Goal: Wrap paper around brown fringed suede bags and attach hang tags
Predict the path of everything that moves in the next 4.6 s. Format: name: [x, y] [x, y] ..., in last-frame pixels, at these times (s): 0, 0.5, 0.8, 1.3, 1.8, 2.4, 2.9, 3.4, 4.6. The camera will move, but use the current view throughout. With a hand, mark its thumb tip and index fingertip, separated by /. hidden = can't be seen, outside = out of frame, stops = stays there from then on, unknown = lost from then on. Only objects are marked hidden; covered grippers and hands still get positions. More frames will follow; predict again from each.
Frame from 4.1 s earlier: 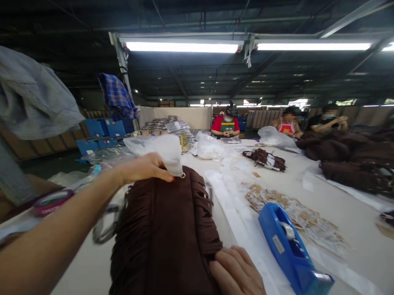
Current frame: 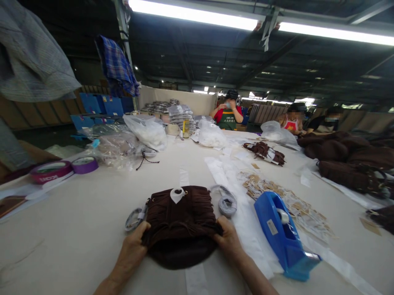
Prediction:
brown fringed suede bag: [182, 225] [183, 224] [181, 226] [184, 226] [180, 219] [182, 221] [180, 222] [181, 221] [179, 217]
white tissue paper strip: [196, 280] [196, 280] [196, 280] [196, 280] [196, 280] [196, 280] [196, 280] [198, 292] outside
left hand: [155, 237]/[150, 235] [183, 230]/[178, 222] [145, 216]/[141, 221] [186, 227]/[185, 226] [184, 246]/[186, 255] [184, 255]/[187, 250] [179, 266]/[188, 251] [186, 265]/[189, 249] [182, 250]/[191, 237]
right hand: [211, 231]/[218, 232] [211, 231]/[215, 231] [212, 232]/[214, 231] [211, 232]/[217, 231] [217, 236]/[220, 233] [205, 236]/[196, 230] [208, 234]/[200, 228] outside/[198, 292] outside

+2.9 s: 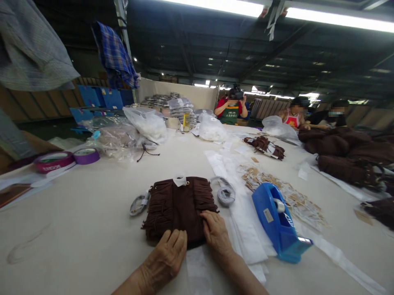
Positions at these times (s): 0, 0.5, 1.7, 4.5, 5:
white tissue paper strip: [197, 269] [195, 267] [179, 279] [172, 185] [178, 169]
left hand: [179, 250]/[188, 237] [185, 250]/[189, 236] [182, 236]/[190, 225] unknown
right hand: [207, 222]/[200, 217] [197, 290]/[196, 272] [183, 292]/outside [180, 191]/[181, 186] [179, 172]/[180, 175]

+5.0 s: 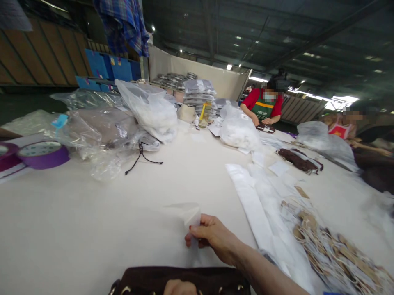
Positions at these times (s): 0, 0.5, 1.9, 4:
brown fringed suede bag: hidden [181, 291] outside outside
white tissue paper strip: [190, 223] [193, 228] [195, 233] [200, 219]
right hand: [190, 227]/[192, 229] [194, 222]/[193, 205] [220, 262]/[217, 252] unknown

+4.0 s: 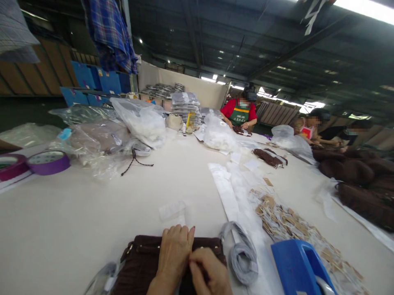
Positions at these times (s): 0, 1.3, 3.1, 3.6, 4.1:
brown fringed suede bag: [166, 266] [177, 268] [178, 238] [176, 253] [180, 253]
white tissue paper strip: [176, 213] [176, 213] [176, 213] [176, 213] [195, 213]
coiled strap wrapped in white paper: [242, 258] [243, 260] [205, 239] hidden hidden

